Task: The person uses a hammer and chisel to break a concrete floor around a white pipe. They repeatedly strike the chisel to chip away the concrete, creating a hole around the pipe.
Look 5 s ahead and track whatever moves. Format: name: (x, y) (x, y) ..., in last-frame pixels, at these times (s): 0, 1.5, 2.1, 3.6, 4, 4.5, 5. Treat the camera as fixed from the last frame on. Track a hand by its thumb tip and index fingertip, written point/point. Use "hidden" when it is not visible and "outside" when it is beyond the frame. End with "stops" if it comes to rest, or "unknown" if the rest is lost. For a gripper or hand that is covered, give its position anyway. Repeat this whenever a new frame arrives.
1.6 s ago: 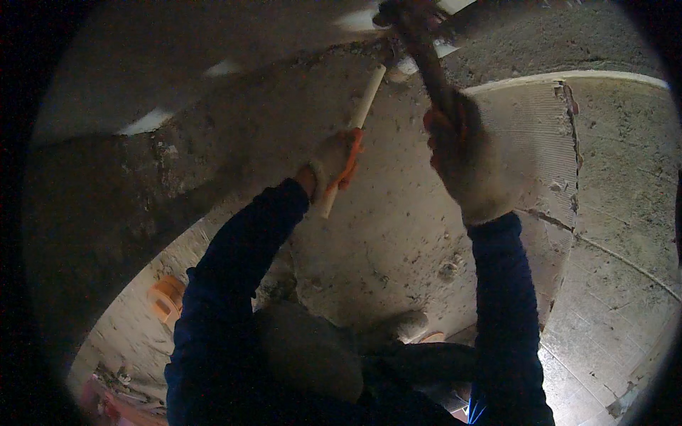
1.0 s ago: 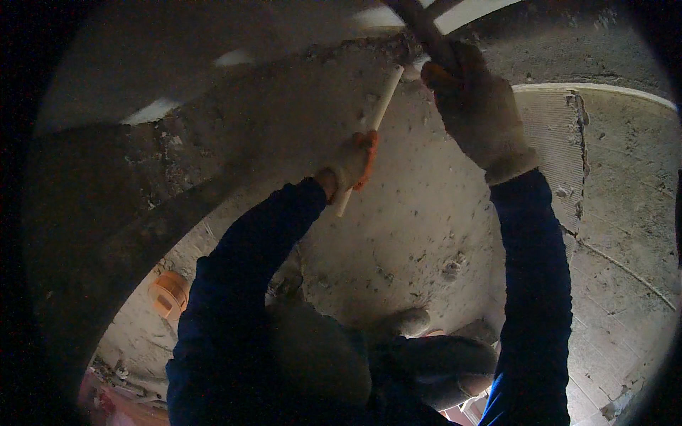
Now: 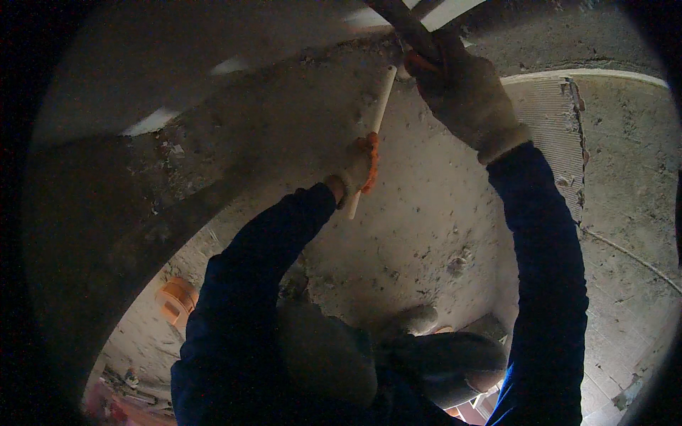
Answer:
claw hammer: (432, 53) (440, 194) (435, 200) (468, 153) (414, 173) (415, 180) (440, 138)
long cream-colored chisel rod: (373, 140) (367, 127) (369, 119) (376, 64) (365, 78) (359, 80) (378, 69)
left hand: (376, 136)/(376, 159) (364, 138)/(357, 122) (370, 129)/(364, 122) (383, 68)/(366, 75) (369, 74)/(366, 88) (355, 88)/(344, 95) (381, 72)/(360, 78)
right hand: (420, 69)/(428, 56) (430, 189)/(433, 192) (425, 190)/(428, 196) (471, 137)/(466, 136) (410, 157)/(405, 162) (409, 163)/(404, 169) (442, 121)/(438, 127)

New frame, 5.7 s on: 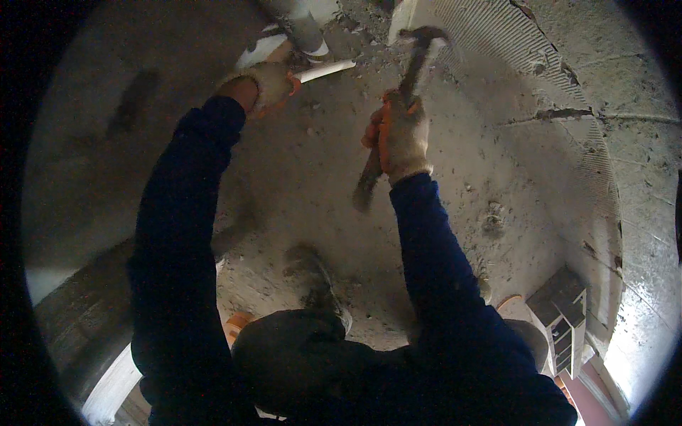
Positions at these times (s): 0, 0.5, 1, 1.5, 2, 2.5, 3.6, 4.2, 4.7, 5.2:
claw hammer: (400, 106) (406, 109) (403, 104) (385, 136) (390, 139) (393, 138) (383, 101) (384, 104) (383, 103) (389, 103)
long cream-colored chisel rod: (295, 80) (296, 76) (296, 77) (279, 97) (269, 124) (294, 122) (303, 105) (302, 99) stops
left hand: (293, 80)/(289, 96) (298, 80)/(298, 81) (294, 86)/(288, 82) (284, 98)/(277, 98) (272, 127)/(275, 129) (291, 127)/(296, 127) (299, 113)/(301, 115) (303, 106)/(302, 106) (308, 103)/(298, 115) (311, 99)/(304, 111)
right hand: (391, 94)/(392, 99) (395, 95)/(392, 100) (385, 92)/(383, 96) (368, 123)/(370, 128) (378, 124)/(379, 131) (380, 125)/(382, 131) (360, 88)/(372, 94) (363, 95)/(372, 103) (357, 88)/(364, 95) (366, 88)/(373, 96)

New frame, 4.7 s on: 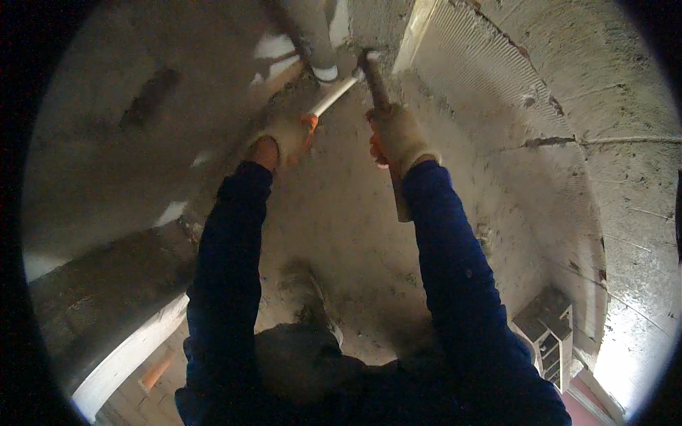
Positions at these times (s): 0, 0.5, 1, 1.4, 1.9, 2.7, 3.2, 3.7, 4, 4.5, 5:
claw hammer: (388, 128) (394, 128) (395, 133) (383, 135) (394, 169) (377, 111) (383, 104) (399, 173) (400, 157) (386, 143) (391, 142)
long cream-colored chisel rod: (309, 120) (310, 118) (315, 116) (312, 112) (304, 126) (311, 121) (312, 121) (314, 152) (318, 138) (313, 109) (312, 104)
left hand: (317, 122)/(306, 133) (320, 119)/(312, 130) (325, 114)/(313, 132) (316, 115)/(303, 126) (304, 130)/(305, 132) (311, 125)/(313, 132) (314, 125)/(312, 136) (314, 157)/(308, 153) (323, 140)/(314, 136) (320, 116)/(309, 115) (320, 112)/(306, 115)
right hand: (366, 113)/(371, 119) (374, 113)/(379, 121) (377, 114)/(382, 124) (367, 117)/(372, 123) (383, 156)/(385, 162) (361, 96)/(373, 94) (369, 88)/(375, 93) (386, 158)/(390, 165) (389, 142)/(393, 148) (372, 124)/(374, 129) (386, 123)/(382, 126)

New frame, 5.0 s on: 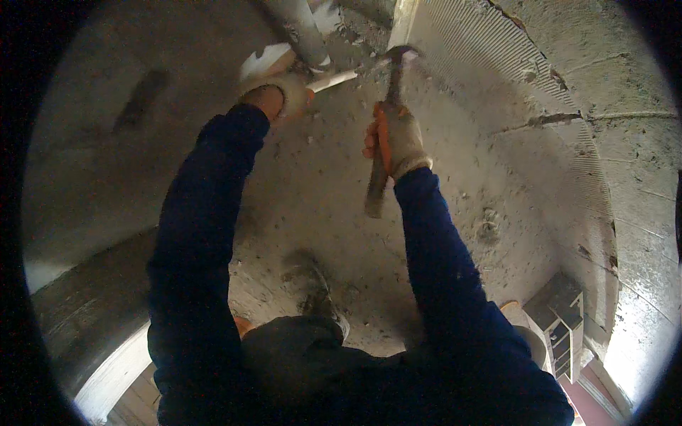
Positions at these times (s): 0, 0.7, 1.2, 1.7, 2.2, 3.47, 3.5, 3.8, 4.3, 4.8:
claw hammer: (387, 126) (382, 163) (384, 162) (328, 68) (317, 60) (391, 119) (386, 117) (314, 71) (311, 70) (333, 83)
long cream-colored chisel rod: (303, 93) (282, 157) (292, 146) (309, 146) (321, 148) (306, 153) (309, 152) (313, 147) (312, 143) (309, 148)
left hand: (312, 100)/(298, 104) (278, 165)/(280, 162) (288, 148)/(302, 151) (295, 149)/(296, 150) (314, 145)/(328, 151) (307, 148)/(317, 161) (310, 148)/(318, 160) (310, 148)/(321, 150) (314, 146)/(315, 152) (305, 145)/(317, 156)
right hand: (380, 107)/(377, 110) (366, 152)/(366, 163) (368, 154)/(373, 161) (302, 88)/(320, 72) (312, 75)/(321, 65) (385, 135)/(398, 137) (380, 134)/(394, 137) (302, 95)/(319, 88) (305, 93)/(312, 76) (326, 96)/(340, 91)

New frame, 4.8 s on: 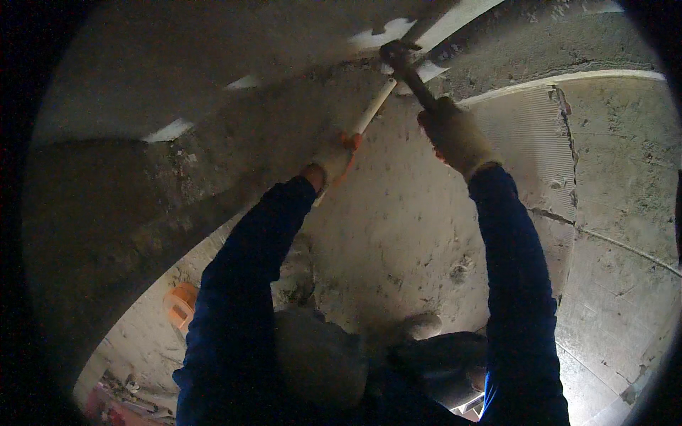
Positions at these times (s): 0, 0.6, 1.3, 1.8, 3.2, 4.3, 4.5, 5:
claw hammer: (432, 106) (460, 92) (463, 82) (475, 94) (431, 106) (464, 103) (420, 104) (421, 105)
long cream-colored chisel rod: (353, 140) (353, 135) (356, 123) (349, 132) (354, 136) (347, 128) stops
left hand: (353, 135)/(355, 150) (362, 134)/(355, 149) (356, 120)/(355, 142) (346, 130)/(354, 147) (351, 144)/(352, 144) (343, 132)/(347, 138) (350, 134)/(350, 135) (344, 128)/(345, 143)
right hand: (421, 113)/(430, 115) (439, 97)/(447, 93) (434, 80)/(447, 77) (445, 93)/(457, 83) (415, 108)/(426, 107) (436, 105)/(433, 104) (408, 113)/(416, 119) (411, 110)/(420, 114)

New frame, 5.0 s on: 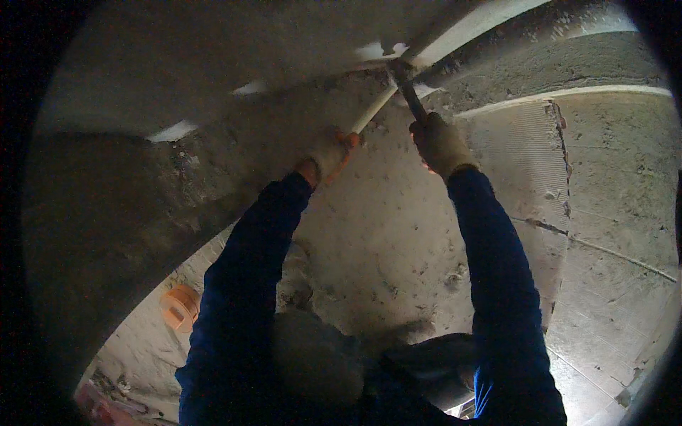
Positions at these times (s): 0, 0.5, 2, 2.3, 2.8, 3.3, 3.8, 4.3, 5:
claw hammer: (421, 117) (420, 120) (444, 121) (455, 111) (427, 122) (427, 114) (430, 127) (430, 111) (441, 209)
long cream-colored chisel rod: (352, 135) (352, 139) (348, 139) (345, 140) (345, 144) (350, 145) (352, 143) (351, 143) (341, 147)
left hand: (345, 136)/(345, 151) (348, 140)/(353, 148) (348, 145)/(350, 151) (347, 145)/(340, 145) (344, 148)/(339, 140) (347, 157)/(345, 153) (359, 142)/(351, 145) (359, 149)/(350, 153) (348, 149)/(340, 148)
right hand: (411, 121)/(420, 125) (411, 127)/(415, 128) (432, 123)/(431, 118) (442, 115)/(440, 112) (414, 124)/(420, 125) (415, 119)/(425, 120) (422, 129)/(425, 134) (420, 110)/(422, 115) (431, 199)/(431, 202)

